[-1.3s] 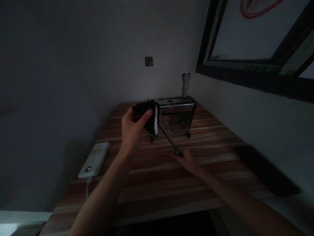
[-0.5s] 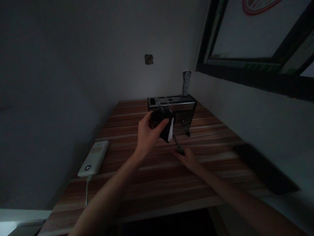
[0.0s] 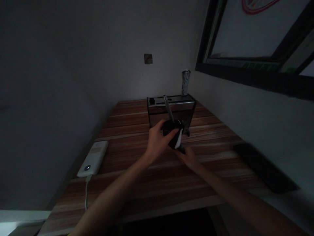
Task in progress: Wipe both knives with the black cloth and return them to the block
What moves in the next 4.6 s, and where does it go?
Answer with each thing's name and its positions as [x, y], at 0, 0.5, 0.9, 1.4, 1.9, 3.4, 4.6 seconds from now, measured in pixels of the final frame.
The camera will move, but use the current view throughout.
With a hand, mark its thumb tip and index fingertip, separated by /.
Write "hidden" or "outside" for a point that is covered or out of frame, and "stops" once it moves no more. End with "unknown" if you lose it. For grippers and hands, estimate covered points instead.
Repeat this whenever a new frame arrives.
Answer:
black cloth with white edge: [174, 134] [182, 142] [182, 141] [179, 138] [164, 125] [155, 119] [171, 152]
black-handled sharpening steel: [172, 119] [182, 124] [180, 123] [174, 121] [173, 135] [175, 128] [184, 118]
left hand: [176, 129]/[173, 126] [186, 143]/[181, 139] [184, 142]/[180, 136] [180, 135]/[176, 131] [167, 121]/[162, 117] [153, 113]/[149, 104] [172, 149]/[178, 140]
right hand: [173, 149]/[178, 156] [176, 150]/[176, 150] [176, 150]/[175, 151] [174, 149]/[178, 155] [171, 150]/[177, 156] [174, 147]/[180, 154] [182, 139]/[186, 146]

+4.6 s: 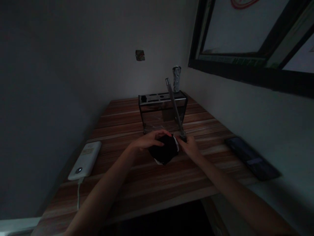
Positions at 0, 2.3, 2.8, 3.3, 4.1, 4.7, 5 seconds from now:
black-handled sharpening steel: [177, 115] [178, 53] [176, 53] [168, 51] [160, 87] [161, 95] [161, 95]
left hand: [165, 146]/[171, 136] [163, 148]/[167, 143] [161, 149]/[167, 143] unknown
right hand: [175, 136]/[179, 142] [195, 19]/[192, 13] [196, 18]/[189, 16] [174, 14]/[173, 14] [156, 71]/[162, 71] [160, 87]/[163, 88] [161, 88]/[163, 89]

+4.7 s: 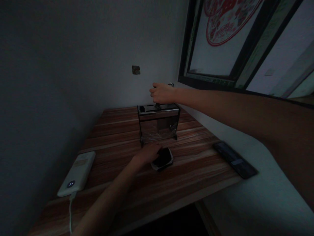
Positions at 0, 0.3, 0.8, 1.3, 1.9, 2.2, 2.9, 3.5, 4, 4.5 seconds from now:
black cloth with white edge: [162, 159] [162, 159] [162, 159] [162, 159] [162, 159] [162, 159] [160, 159] [165, 148] [164, 148] [162, 151]
black-handled sharpening steel: [158, 106] [157, 106] [158, 106] [157, 105] [159, 99] [160, 96] stops
cleaver with patterned silver handle: [165, 123] [165, 123] [165, 123] [165, 123] [165, 123] [165, 123] [165, 123] [165, 123] [165, 123] [167, 105]
left hand: [157, 155]/[162, 151] [158, 155]/[162, 151] [157, 155]/[162, 151] [157, 155]/[162, 151] [152, 153]/[154, 148] [152, 155]/[152, 151] [151, 155]/[155, 152] [155, 149]/[157, 146] [176, 99]/[181, 98] [168, 99]/[170, 103]
right hand: [157, 99]/[159, 100] [157, 100]/[160, 101] [158, 101]/[160, 102] [157, 101]/[158, 103] [159, 107]/[153, 108] [162, 137]/[157, 138] [165, 157]/[165, 148] [169, 143]/[166, 140] [168, 141]/[165, 138] [165, 145]/[162, 141]

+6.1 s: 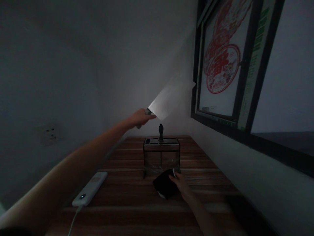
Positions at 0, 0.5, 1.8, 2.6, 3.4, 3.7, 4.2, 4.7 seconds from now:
black cloth with white edge: [166, 184] [170, 183] [184, 164] [163, 146] [161, 155] [156, 173] [154, 180] [159, 164]
cleaver with patterned silver handle: [166, 102] [158, 154] [160, 163] [158, 166] [155, 168] [161, 159] [160, 162] [163, 153]
left hand: [156, 117]/[148, 121] [157, 176]/[155, 178] [156, 180]/[154, 184] [157, 180]/[154, 185] [157, 181]/[154, 185] [156, 186]/[153, 186] [154, 185]/[153, 184] [156, 182]/[154, 185]
right hand: [168, 175]/[167, 175] [176, 182]/[174, 171] [188, 162]/[190, 159] [159, 154]/[155, 145] [156, 164]/[151, 153] [152, 187]/[145, 174] [151, 194]/[144, 181] [155, 176]/[149, 165]

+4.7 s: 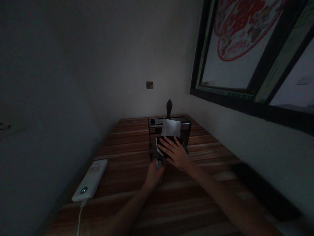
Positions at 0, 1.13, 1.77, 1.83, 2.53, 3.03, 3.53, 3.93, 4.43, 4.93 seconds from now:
black cloth with white edge: [169, 146] hidden [169, 146] [169, 149] [165, 160] [168, 144] [173, 125] [173, 125] [172, 131] [167, 155]
cleaver with patterned silver handle: [170, 134] [168, 146] [170, 133] [170, 135] [169, 142] [171, 132] [167, 146] [167, 146] [167, 148] [169, 140]

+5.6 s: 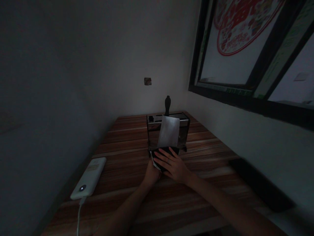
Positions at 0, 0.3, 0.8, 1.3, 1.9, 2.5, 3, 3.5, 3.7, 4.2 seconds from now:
black cloth with white edge: [164, 157] [165, 152] [171, 133] [172, 121] [168, 138] [164, 156] [164, 158] [167, 144] [169, 135] [171, 122]
cleaver with patterned silver handle: [168, 139] [168, 137] [164, 147] [166, 143] [165, 143] [168, 139] [168, 140] [169, 131] [164, 148] [166, 143]
right hand: [162, 171]/[154, 160] [162, 164]/[155, 153] [165, 142]/[159, 131] [164, 130]/[161, 118] unknown

